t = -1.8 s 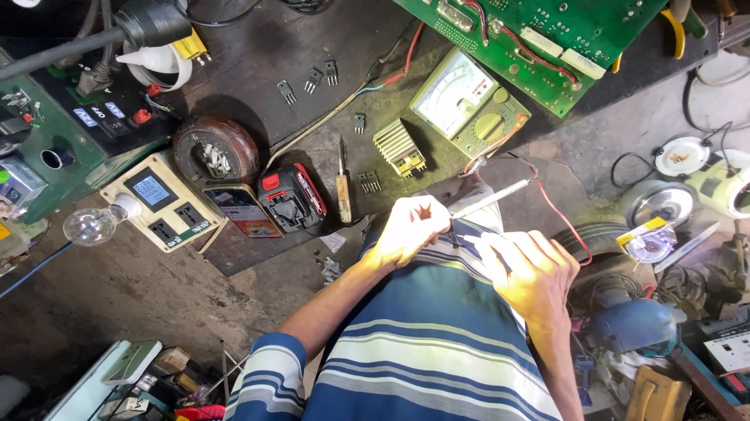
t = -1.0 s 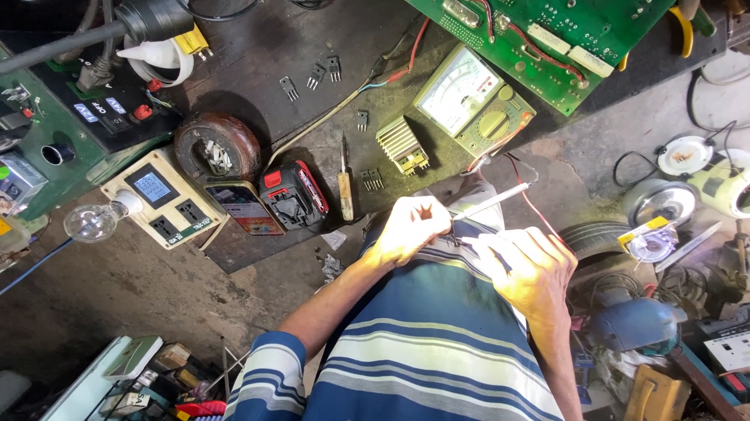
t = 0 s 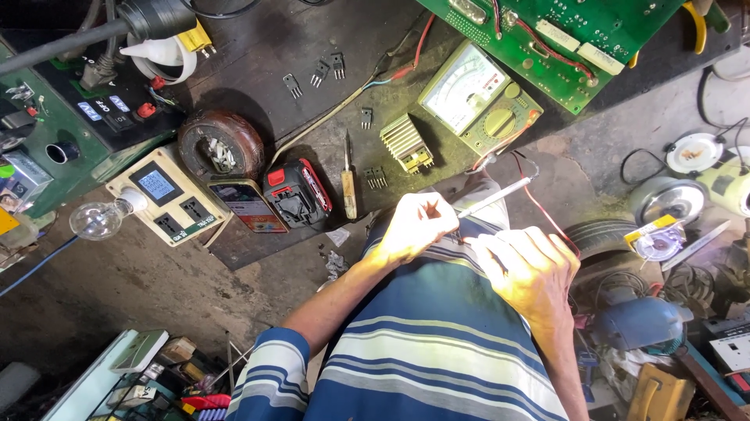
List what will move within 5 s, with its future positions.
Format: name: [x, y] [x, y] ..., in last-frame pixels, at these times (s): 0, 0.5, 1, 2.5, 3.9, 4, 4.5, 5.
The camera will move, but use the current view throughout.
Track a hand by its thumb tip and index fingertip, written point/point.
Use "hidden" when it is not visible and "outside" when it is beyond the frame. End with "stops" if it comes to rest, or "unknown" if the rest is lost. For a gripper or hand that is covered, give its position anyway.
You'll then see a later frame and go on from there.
white test probe with black lead: [495, 196] [496, 197] [480, 220] [480, 243] [483, 254] stops
yellowish test probe with red lead: [475, 241] [476, 237] [497, 227] hidden [503, 209] stops
left hand: [457, 223]/[456, 221] [456, 223]/[455, 221] [451, 231]/[453, 226] [457, 246]/[458, 241] [454, 236]/[455, 235] stops
right hand: [479, 241]/[488, 239] [490, 237]/[490, 240] [495, 233]/[500, 225] [501, 241]/[500, 246] [495, 254]/[501, 253] stops

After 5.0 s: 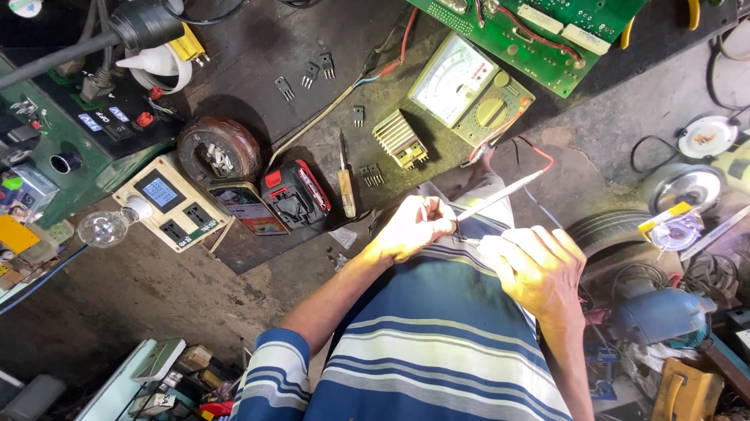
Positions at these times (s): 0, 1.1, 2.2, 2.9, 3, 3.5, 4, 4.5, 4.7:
yellowish test probe with red lead: [500, 195] [503, 184] [505, 187] [504, 186] [505, 185] [505, 185] [506, 185] [515, 195] [494, 216]
right hand: [494, 243]/[499, 244] [490, 243]/[501, 243] [498, 238]/[501, 240] [499, 232]/[499, 238] [497, 232]/[497, 238] [494, 233]/[500, 235] [492, 235]/[497, 235] [496, 235]/[505, 231] [483, 231]/[493, 227]

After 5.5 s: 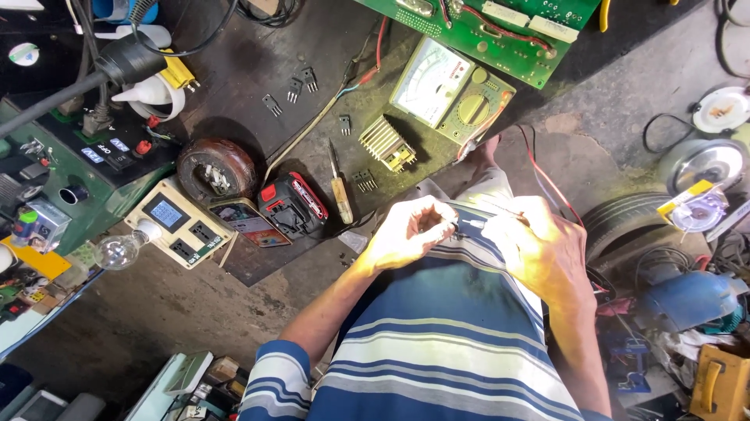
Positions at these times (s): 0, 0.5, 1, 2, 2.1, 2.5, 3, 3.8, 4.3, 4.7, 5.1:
white test probe with black lead: hidden hidden [462, 176] [504, 184] [504, 183] [502, 185] [504, 185] [503, 186] [503, 187] [518, 196] [507, 206]
yellowish test probe with red lead: hidden hidden hidden [538, 241] [538, 241] [531, 241] [538, 239] [544, 235] [544, 236] [552, 214] [555, 190]
black three-legged transistor: [451, 227] [452, 229] [430, 220] [465, 226] [465, 226] [466, 226] [465, 226] [465, 227] [465, 227] [464, 217] [384, 160]
left hand: [453, 229]/[453, 223] [456, 237]/[457, 232] [427, 217]/[424, 218] [465, 220]/[465, 220] [466, 221]/[465, 220] [465, 219]/[465, 219] [465, 220]/[466, 218] [463, 221]/[464, 218] [464, 222]/[464, 220] [464, 237]/[463, 230] [396, 199]/[405, 184]
right hand: [500, 225]/[502, 225] [512, 214]/[514, 214] [720, 262]/[723, 240] [503, 237]/[511, 230] [499, 236]/[510, 233] [497, 234]/[505, 232] [500, 235]/[511, 231] [505, 232]/[514, 225] [500, 234]/[509, 229] [527, 215]/[526, 200] [535, 190]/[522, 192]

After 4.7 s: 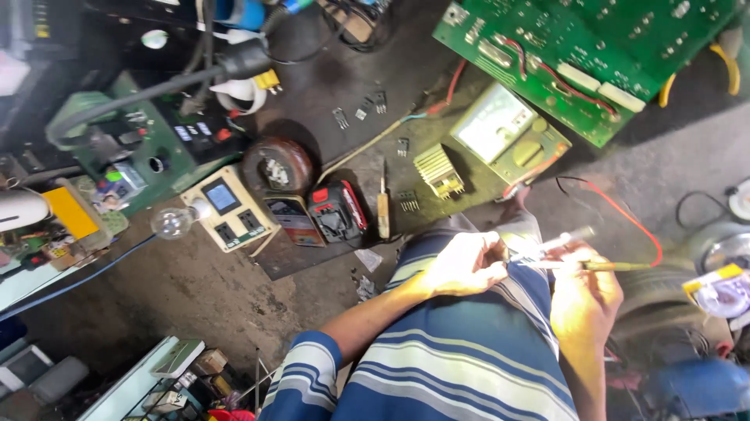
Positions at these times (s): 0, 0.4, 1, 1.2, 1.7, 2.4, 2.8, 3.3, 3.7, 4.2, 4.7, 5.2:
white test probe with black lead: [560, 242] [547, 250] [568, 255] [568, 257] [564, 255] [566, 256] [569, 256] [567, 255] [563, 255] [512, 268] [502, 268] [513, 270]
yellowish test probe with red lead: [592, 265] [598, 243] [617, 252] [619, 252] [615, 246] [614, 250] [618, 249] [618, 248] [612, 248] [555, 243] [544, 239] [562, 242]
black three-legged transistor: [504, 253] [437, 185] [346, 91] stops
black three-legged transistor: [403, 146] [403, 146] [403, 146] [403, 146] [394, 146] [375, 121] stops
black three-legged transistor: [341, 118] [341, 118] [341, 118] [341, 118] [341, 118] [341, 118] [344, 119] [428, 167] [436, 178] [504, 226] [494, 228] [514, 227]
left hand: [503, 271]/[502, 265] [446, 222]/[457, 210] [339, 99]/[334, 87] [398, 140]/[384, 148] [403, 140]/[395, 142] [350, 125]/[335, 107] [352, 126]/[341, 110] [430, 193]/[425, 159] [434, 201]/[432, 164] [492, 247]/[500, 214] [488, 249]/[498, 216] [503, 248]/[517, 216]
right hand: [567, 262]/[567, 247] [577, 239]/[564, 239] [596, 245]/[591, 244] [597, 246]/[588, 248] [590, 241]/[584, 242] [592, 243]/[588, 241] [594, 244]/[590, 241] [591, 241]/[589, 238] [589, 241]/[584, 240] [522, 248]/[524, 242] [513, 248]/[516, 249] [532, 248]/[530, 253]

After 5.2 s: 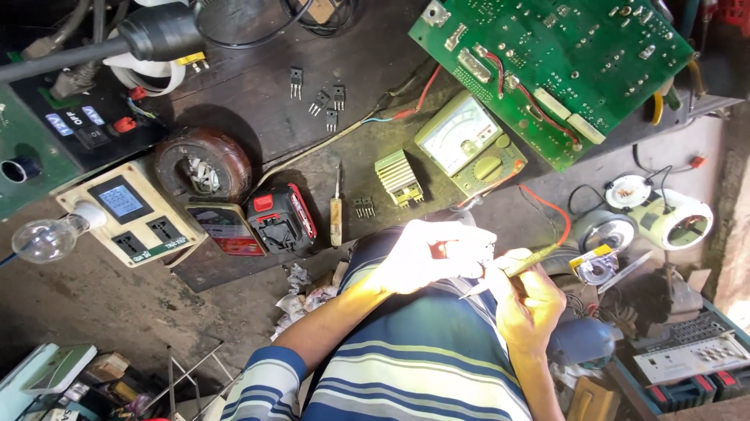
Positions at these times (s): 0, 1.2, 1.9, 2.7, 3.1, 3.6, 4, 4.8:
white test probe with black lead: [478, 289] [473, 266] [473, 268] [479, 270] [481, 274] [478, 275] [470, 261] [492, 256]
yellowish test probe with red lead: [525, 263] [520, 243] [520, 244] [513, 237] [517, 236] [516, 236] [502, 229] [533, 231]
black three-legged transistor: [485, 251] [477, 228] [478, 229] [475, 228] [476, 229] [474, 230] [417, 184] [347, 143]
left hand: [476, 273]/[487, 239] [468, 249]/[483, 217] [467, 249]/[483, 220] [470, 246]/[476, 220] [464, 228]/[482, 219] [465, 245]/[478, 222] [414, 189]/[417, 177] [348, 100]/[336, 94]
right hand: [496, 267]/[495, 273] [486, 248]/[488, 247] [487, 248]/[488, 249] [485, 248]/[489, 243] [487, 249]/[490, 246] [486, 249]/[486, 247] [484, 245]/[486, 248] [509, 233]/[504, 225]

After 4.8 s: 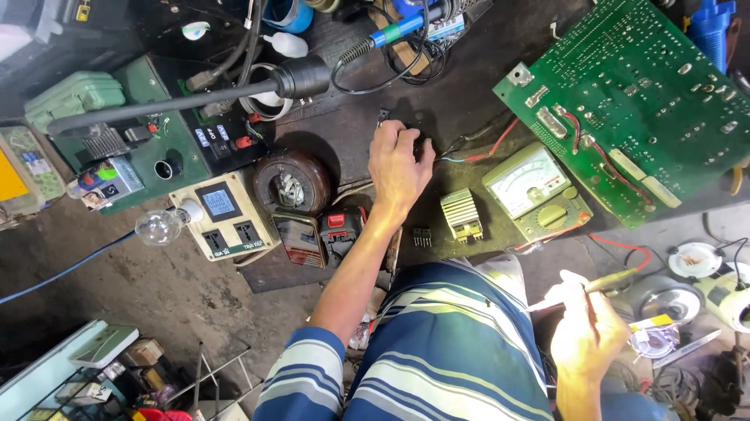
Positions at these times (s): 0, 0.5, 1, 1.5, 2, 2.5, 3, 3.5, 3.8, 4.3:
white test probe with black lead: [548, 304] [529, 298] [534, 306] [539, 309] [540, 311] [539, 315] [539, 315] [539, 319] [538, 321] [533, 319]
yellowish test probe with red lead: [595, 285] [577, 273] [564, 270] [566, 273] [567, 276] [567, 278] [570, 275] [557, 270] [560, 272] [553, 272]
black three-legged transistor: [420, 179] [388, 155] stops
black three-legged transistor: [418, 138] [501, 245] [523, 279] [528, 284] [530, 290] [528, 293] [526, 288] hidden hidden hidden
left hand: [425, 141]/[415, 135] [497, 255]/[503, 238] [510, 289]/[516, 261] [506, 295]/[512, 266] [508, 302]/[512, 273] [510, 306]/[512, 277] [517, 301]/[516, 270] [484, 273]/[485, 257] [428, 240]/[425, 226] [457, 261]/[460, 251]
right hand: [569, 284]/[564, 275] [547, 277]/[545, 269] [535, 278]/[534, 275] [533, 278]/[530, 284] [535, 282]/[532, 291] [534, 286]/[531, 293] [539, 294]/[537, 301] [537, 292]/[535, 293] [532, 292]/[529, 294] [527, 290]/[524, 297]

